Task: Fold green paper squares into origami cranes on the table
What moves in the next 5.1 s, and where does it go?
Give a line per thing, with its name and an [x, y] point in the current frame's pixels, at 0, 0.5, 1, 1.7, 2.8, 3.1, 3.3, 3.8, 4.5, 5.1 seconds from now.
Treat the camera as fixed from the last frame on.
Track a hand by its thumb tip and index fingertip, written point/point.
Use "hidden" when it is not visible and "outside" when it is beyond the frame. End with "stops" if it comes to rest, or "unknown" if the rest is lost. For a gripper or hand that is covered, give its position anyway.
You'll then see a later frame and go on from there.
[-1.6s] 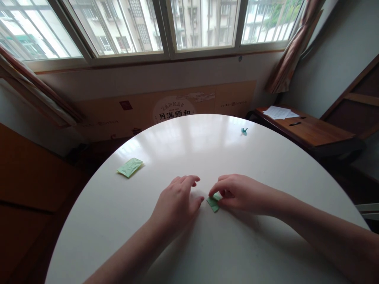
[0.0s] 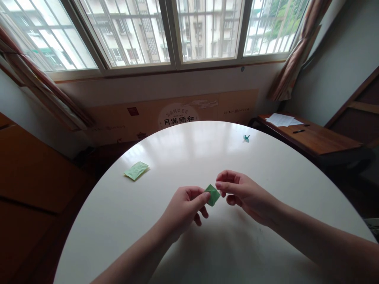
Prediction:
left hand: [216, 194]/[214, 205] [215, 195]/[214, 207] [213, 194]/[213, 207] [210, 192]/[212, 192] [213, 189]/[210, 199] [215, 192]/[213, 195] [213, 192]/[210, 195] [211, 187]/[211, 198] [215, 193]/[212, 199] [212, 197]/[208, 202]
right hand: [215, 186]/[217, 186] [209, 194]/[214, 198] [209, 193]/[218, 200] [206, 197]/[207, 197] [210, 192]/[216, 203] [210, 190]/[215, 201] [209, 191]/[215, 202] [211, 192]/[216, 203] [212, 193]/[213, 206] [213, 191]/[215, 199]

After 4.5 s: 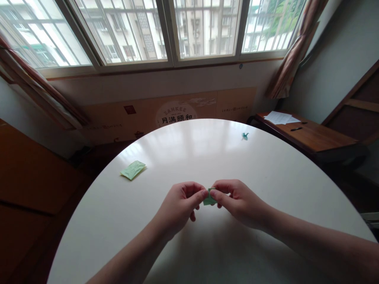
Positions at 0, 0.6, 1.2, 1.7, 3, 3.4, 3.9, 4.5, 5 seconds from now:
folded green origami paper: [210, 197] [211, 200] [211, 209] [210, 206] [206, 198] [208, 198] [204, 197] [207, 194] [206, 193]
left hand: [213, 192]/[210, 199] [209, 196]/[205, 202] [206, 207]/[206, 211] [209, 200]/[204, 205] [208, 195]/[202, 199] [211, 201]/[203, 189] [201, 192]/[198, 191] [197, 197]/[205, 199] [204, 196]/[209, 199]
right hand: [209, 193]/[211, 205] [210, 190]/[213, 199] [210, 203]/[211, 207] [211, 200]/[211, 203] [208, 199]/[206, 197] [208, 197]/[208, 202] [206, 198]/[209, 204] [208, 195]/[208, 200] [208, 193]/[208, 200]

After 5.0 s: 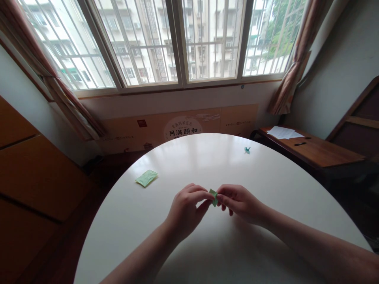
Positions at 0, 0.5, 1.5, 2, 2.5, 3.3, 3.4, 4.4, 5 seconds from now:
left hand: [212, 200]/[216, 203] [213, 201]/[218, 203] [207, 200]/[211, 201] [210, 201]/[216, 196] [209, 199]/[212, 199] [212, 200]/[214, 201] [212, 200]/[215, 200] [210, 201]/[212, 189] [211, 196]/[211, 193]
right hand: [215, 198]/[216, 204] [215, 197]/[215, 206] [215, 203]/[216, 211] [216, 199]/[217, 206] [216, 197]/[216, 196] [215, 196]/[219, 198] [216, 195]/[219, 197] [214, 202]/[216, 201] [214, 203]/[215, 198]

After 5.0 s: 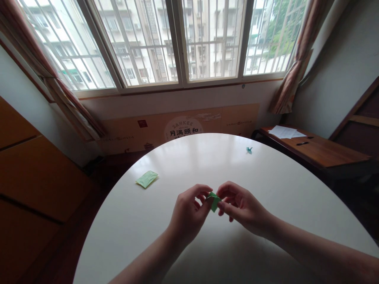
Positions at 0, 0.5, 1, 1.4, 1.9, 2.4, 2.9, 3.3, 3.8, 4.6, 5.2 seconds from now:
folded green origami paper: [214, 201] [212, 202] [212, 203] [212, 204] [212, 205] [215, 198] [215, 199] [214, 198] [217, 194] [214, 198] [217, 195]
left hand: [213, 198]/[213, 195] [212, 198]/[212, 197] [213, 198]/[205, 204] [215, 199]/[209, 204] [216, 197]/[209, 208] [215, 198]/[211, 200] [216, 197]/[211, 192] [215, 197]/[215, 199] [215, 198]/[213, 193] [204, 200]/[210, 197] [217, 198]/[215, 188]
right hand: [216, 206]/[217, 200] [217, 200]/[216, 201] [215, 202]/[216, 202] [216, 204]/[215, 202] [215, 207]/[216, 203] [218, 201]/[219, 198] [218, 203]/[219, 198] [216, 204]/[219, 193] [215, 201]/[222, 193] [220, 203]/[216, 201] [216, 203]/[220, 194]

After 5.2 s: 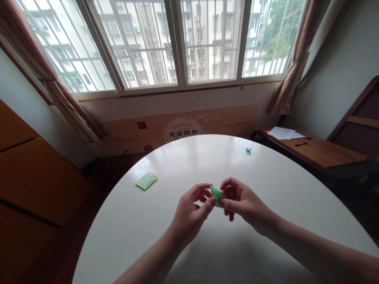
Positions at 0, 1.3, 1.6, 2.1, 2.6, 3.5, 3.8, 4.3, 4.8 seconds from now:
folded green origami paper: [217, 196] [216, 202] [217, 203] [219, 202] [215, 198] [218, 202] [222, 194] [218, 205] [218, 204]
left hand: [217, 198]/[215, 189] [211, 195]/[212, 190] [212, 197]/[211, 189] [214, 196]/[213, 193] [216, 195]/[214, 204] [213, 196]/[210, 206] [207, 188]/[204, 198] [220, 212]/[216, 215] [214, 209]/[214, 210]
right hand: [217, 203]/[220, 195] [217, 206]/[216, 197] [215, 205]/[217, 208] [216, 203]/[219, 208] [216, 201]/[219, 208] [217, 201]/[222, 210] [221, 193]/[227, 202] [219, 206]/[223, 214] [220, 206]/[223, 214]

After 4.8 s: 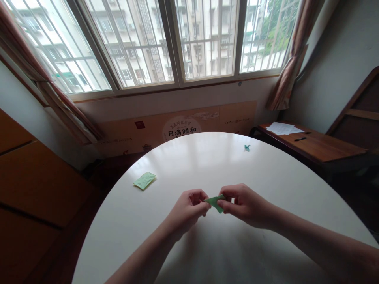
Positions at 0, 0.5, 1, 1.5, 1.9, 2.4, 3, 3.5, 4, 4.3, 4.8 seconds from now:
folded green origami paper: [216, 203] [217, 200] [218, 204] [218, 207] [215, 200] [212, 195] [214, 188] [213, 199] [216, 211] [213, 206] [212, 208]
left hand: [211, 208]/[211, 209] [215, 204]/[210, 205] [209, 208]/[207, 209] [217, 204]/[211, 215] [213, 197]/[209, 208] [212, 192]/[208, 202] [206, 187]/[207, 197] [215, 196]/[213, 201] [216, 211]/[214, 196] [215, 205]/[212, 192] [215, 201]/[212, 193]
right hand: [217, 204]/[221, 212] [218, 202]/[223, 210] [219, 206]/[224, 213] [215, 208]/[221, 215] [219, 201]/[220, 206] [218, 193]/[216, 195] [221, 190]/[221, 192] [219, 199]/[218, 205] [220, 208]/[215, 202] [215, 212]/[217, 217] [226, 209]/[222, 207]

